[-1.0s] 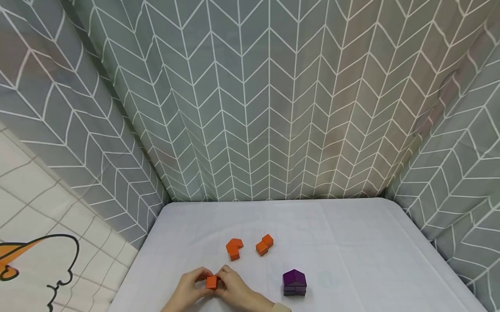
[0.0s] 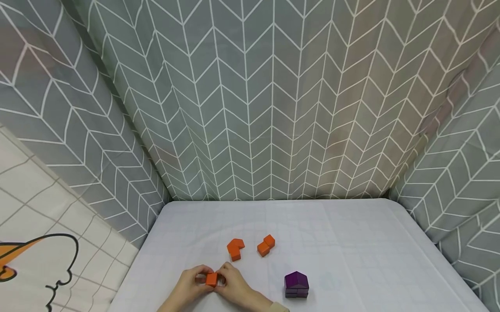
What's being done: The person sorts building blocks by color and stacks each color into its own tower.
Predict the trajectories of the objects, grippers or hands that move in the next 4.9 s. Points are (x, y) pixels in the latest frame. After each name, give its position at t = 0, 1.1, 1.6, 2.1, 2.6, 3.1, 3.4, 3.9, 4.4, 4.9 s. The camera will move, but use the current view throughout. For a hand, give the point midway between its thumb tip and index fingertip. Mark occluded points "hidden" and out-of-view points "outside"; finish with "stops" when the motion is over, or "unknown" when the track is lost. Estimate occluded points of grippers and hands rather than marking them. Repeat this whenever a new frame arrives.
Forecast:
orange cube block: (235, 255) (233, 252) (234, 254) (235, 253) (231, 251) (225, 257) (225, 269) (222, 275) stops
right hand: (209, 288) (228, 254) (230, 257) (232, 258) (228, 256) (221, 263) (220, 275) (217, 282) stops

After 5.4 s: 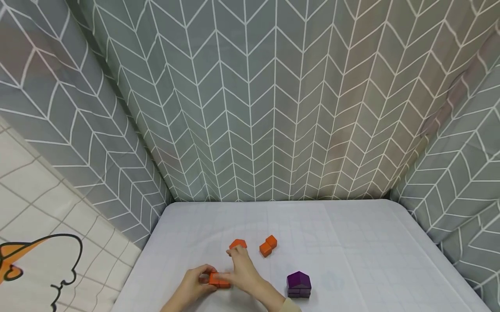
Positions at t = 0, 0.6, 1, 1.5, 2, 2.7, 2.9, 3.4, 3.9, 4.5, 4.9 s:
orange cube block: (266, 250) (263, 249) (262, 249) (263, 249) (262, 252) (255, 244) (247, 242) (219, 264) (215, 276) stops
right hand: (218, 267) (254, 243) (262, 246) (262, 249) (260, 256) (250, 248) (241, 246) (214, 269) (209, 283) stops

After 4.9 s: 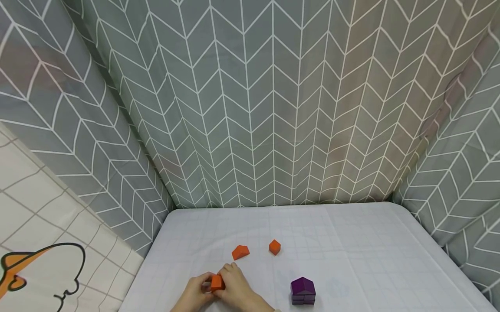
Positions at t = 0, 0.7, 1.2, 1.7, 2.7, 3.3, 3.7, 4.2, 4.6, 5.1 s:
orange cube block: (275, 247) (275, 247) (275, 247) (273, 247) (269, 248) (253, 243) (235, 255) (226, 281) stops
right hand: (212, 290) (215, 250) (252, 233) (269, 244) (268, 250) (248, 244) (228, 259) (219, 287) stops

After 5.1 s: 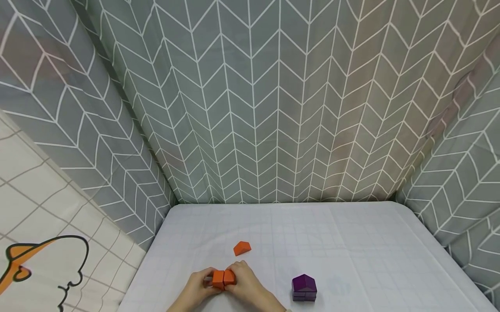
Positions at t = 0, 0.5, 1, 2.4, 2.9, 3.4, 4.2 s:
orange triangular block: (242, 248) (242, 248) (242, 248) (241, 250) (242, 251) (242, 252) (220, 256)
right hand: (223, 286) (223, 286) (223, 283) (237, 252) (239, 253) (240, 252) (216, 256)

